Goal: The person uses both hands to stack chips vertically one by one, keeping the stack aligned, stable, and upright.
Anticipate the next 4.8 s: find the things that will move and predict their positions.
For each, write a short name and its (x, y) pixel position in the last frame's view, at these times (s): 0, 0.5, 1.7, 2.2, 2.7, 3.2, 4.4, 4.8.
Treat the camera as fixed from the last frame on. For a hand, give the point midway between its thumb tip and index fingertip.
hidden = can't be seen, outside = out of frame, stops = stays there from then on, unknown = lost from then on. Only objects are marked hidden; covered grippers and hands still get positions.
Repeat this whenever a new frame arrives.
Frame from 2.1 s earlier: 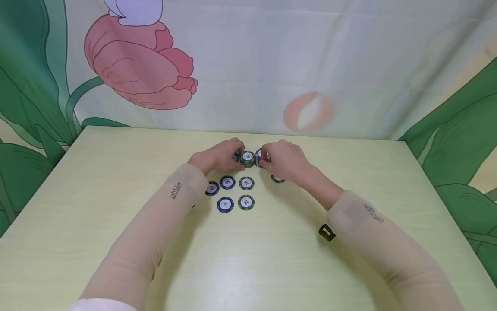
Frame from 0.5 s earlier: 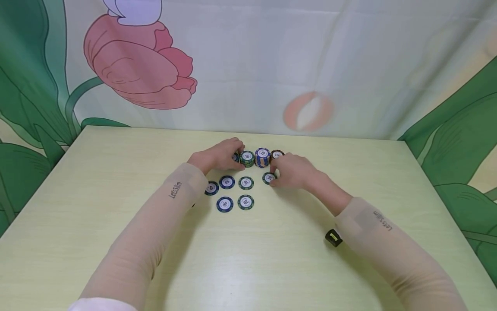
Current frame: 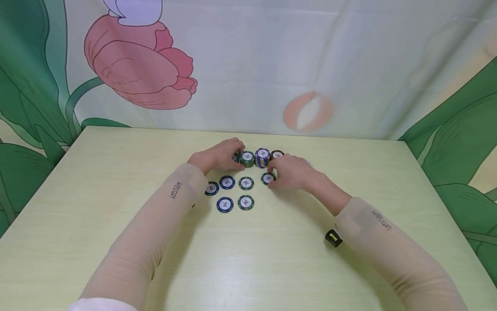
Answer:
green poker chip: (268, 179) (267, 180) (250, 166) (248, 162) (247, 159) stops
right hand: (261, 178) (261, 178) (247, 166) (245, 164) (245, 163) (245, 161) (244, 158) (244, 163)

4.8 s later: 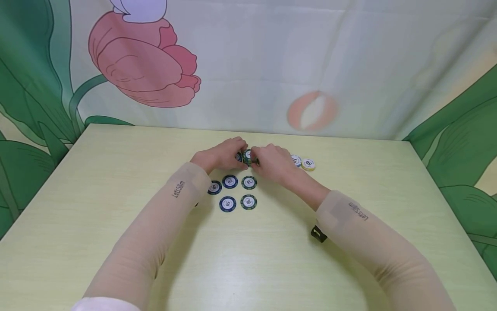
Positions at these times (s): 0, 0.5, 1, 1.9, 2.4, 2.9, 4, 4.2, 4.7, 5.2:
green poker chip: (249, 182) (249, 182) (248, 182) (251, 176) (251, 162) (251, 160) (251, 156) stops
right hand: (247, 162) (245, 177) (245, 182) (246, 175) (248, 163) stops

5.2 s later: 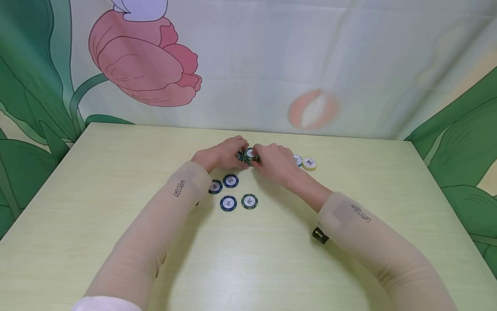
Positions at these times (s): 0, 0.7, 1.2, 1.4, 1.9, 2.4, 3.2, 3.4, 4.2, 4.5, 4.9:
green poker chip: (249, 201) (249, 201) (249, 201) (249, 201) (252, 194) (255, 182) (255, 179) (255, 180) (253, 171) (252, 164) (252, 159)
right hand: (248, 160) (247, 189) (248, 193) (248, 192) (250, 187) (253, 177) (250, 179) (251, 180) (249, 172) (248, 165) (248, 161)

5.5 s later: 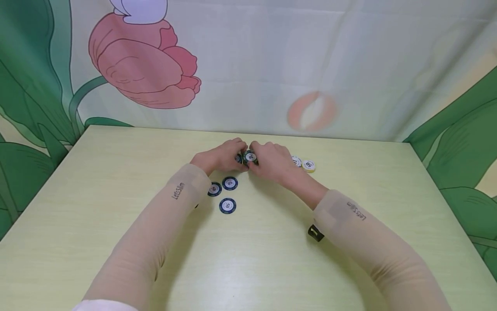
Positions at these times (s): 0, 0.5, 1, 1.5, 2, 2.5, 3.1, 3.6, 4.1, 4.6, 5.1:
left hand: (241, 162) (243, 161) (243, 160) (243, 160) (242, 160) (241, 160) (229, 158) (227, 174) (228, 182) stops
right hand: (246, 159) (248, 159) (248, 157) (245, 163) (242, 170) (240, 162) (237, 159) stops

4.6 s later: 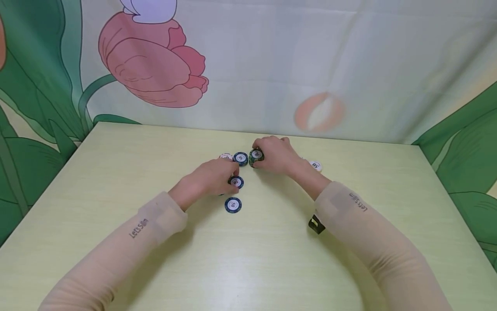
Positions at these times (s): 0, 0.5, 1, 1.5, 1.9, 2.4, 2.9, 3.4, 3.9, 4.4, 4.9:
blue poker chip: (236, 182) (237, 183) (237, 183) (237, 174) (236, 164) (237, 158) (238, 157) stops
left hand: (234, 181) (233, 182) (233, 182) (233, 174) (232, 165) (233, 160) (233, 158) (235, 158) (235, 158) (234, 188) (234, 188)

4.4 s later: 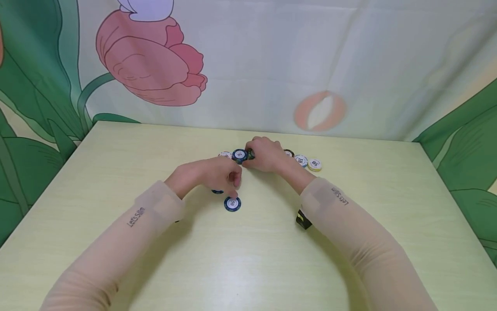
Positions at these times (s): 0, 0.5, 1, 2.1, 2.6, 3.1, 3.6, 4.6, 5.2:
blue poker chip: (232, 203) (235, 194) (236, 187) (235, 177) (235, 173) (236, 159) (238, 155) stops
left hand: (233, 186) (234, 186) (234, 181) (230, 178) (230, 174) (232, 162) (234, 158) stops

